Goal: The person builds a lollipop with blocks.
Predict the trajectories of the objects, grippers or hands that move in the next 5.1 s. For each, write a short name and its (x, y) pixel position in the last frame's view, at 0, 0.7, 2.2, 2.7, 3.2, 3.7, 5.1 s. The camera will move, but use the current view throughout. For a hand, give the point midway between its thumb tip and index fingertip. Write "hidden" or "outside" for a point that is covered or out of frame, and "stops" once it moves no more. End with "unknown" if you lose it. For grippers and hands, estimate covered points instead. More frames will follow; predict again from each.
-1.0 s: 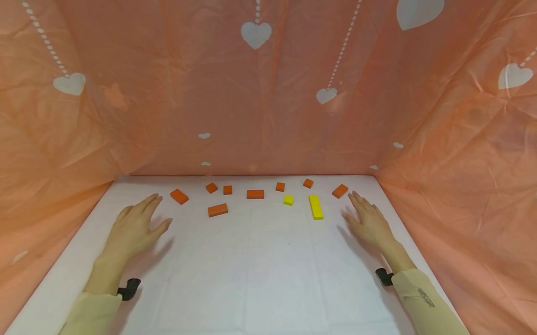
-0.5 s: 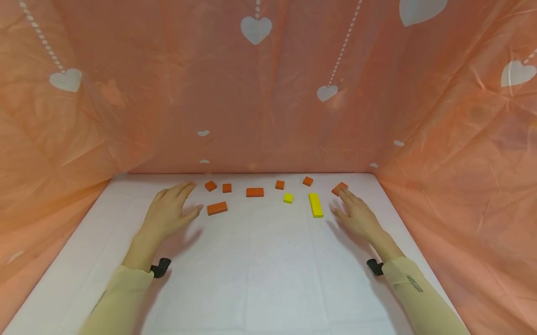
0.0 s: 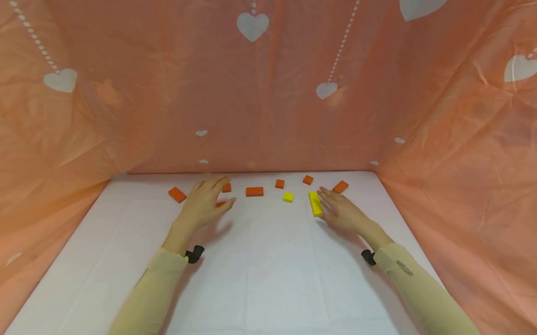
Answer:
long yellow block: (315, 204) (315, 204) (316, 204) (313, 206) (296, 211) (271, 228) (251, 247)
small yellow square block: (288, 197) (288, 197) (289, 197) (286, 198) (274, 198) (258, 209) (248, 223)
left hand: (229, 189) (273, 193) (283, 197) (280, 197) (268, 200) (252, 210) (242, 224)
right hand: (316, 203) (310, 206) (310, 207) (307, 208) (291, 215) (265, 234) (251, 251)

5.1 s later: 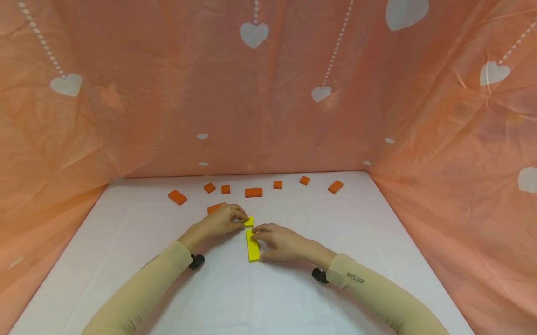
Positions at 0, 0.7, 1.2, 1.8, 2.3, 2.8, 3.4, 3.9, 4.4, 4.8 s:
left hand: (243, 224) (244, 224) (244, 224) (244, 225) (244, 225) (244, 225) (244, 221) (244, 233) (244, 241) (244, 242)

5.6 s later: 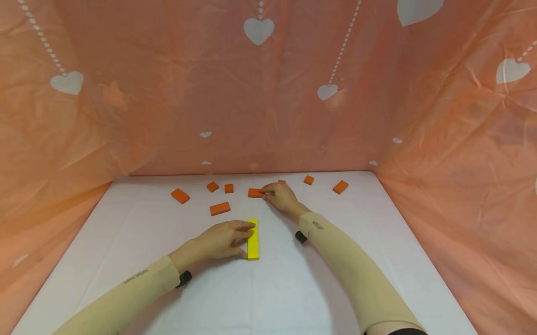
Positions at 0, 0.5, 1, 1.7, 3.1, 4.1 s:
orange rectangular block: (257, 194) (258, 198) (253, 209) (253, 214) stops
left hand: (247, 246) (248, 248) (247, 248) (247, 248) (247, 247) (219, 197)
right hand: (259, 194) (260, 198) (256, 208) (255, 214) (254, 215) (248, 232)

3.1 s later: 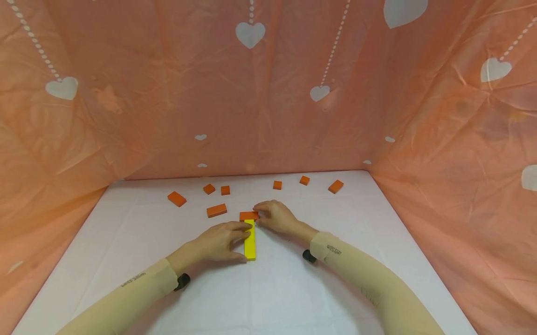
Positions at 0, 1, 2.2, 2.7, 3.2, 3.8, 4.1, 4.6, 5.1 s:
small orange square block: (209, 189) (209, 189) (209, 188) (208, 189) (213, 187) (227, 190) (236, 195) (242, 204) (243, 207)
left hand: (244, 248) (215, 199) (206, 190) (204, 189) (209, 188) (222, 193) (231, 198) (238, 206) (239, 209)
right hand: (251, 216) (245, 233) stops

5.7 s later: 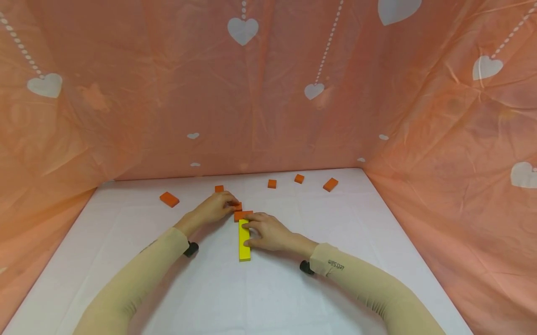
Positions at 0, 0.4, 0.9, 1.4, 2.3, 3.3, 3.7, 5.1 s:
left hand: (234, 208) (236, 207) (236, 208) (236, 209) (230, 210) (242, 227) (244, 231) (244, 232)
right hand: (241, 236) (241, 236) (241, 236) (241, 236) (241, 234) (269, 191) (270, 186) (264, 191)

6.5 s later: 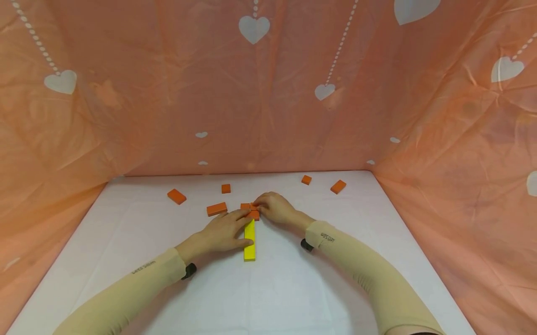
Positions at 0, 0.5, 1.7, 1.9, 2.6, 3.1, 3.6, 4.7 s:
orange rectangular block: (216, 209) (216, 209) (216, 209) (216, 209) (216, 209) (218, 208) (226, 206) (232, 207)
left hand: (249, 230) (249, 231) (243, 221) (232, 213) (215, 209) (216, 210) (226, 208) (231, 207)

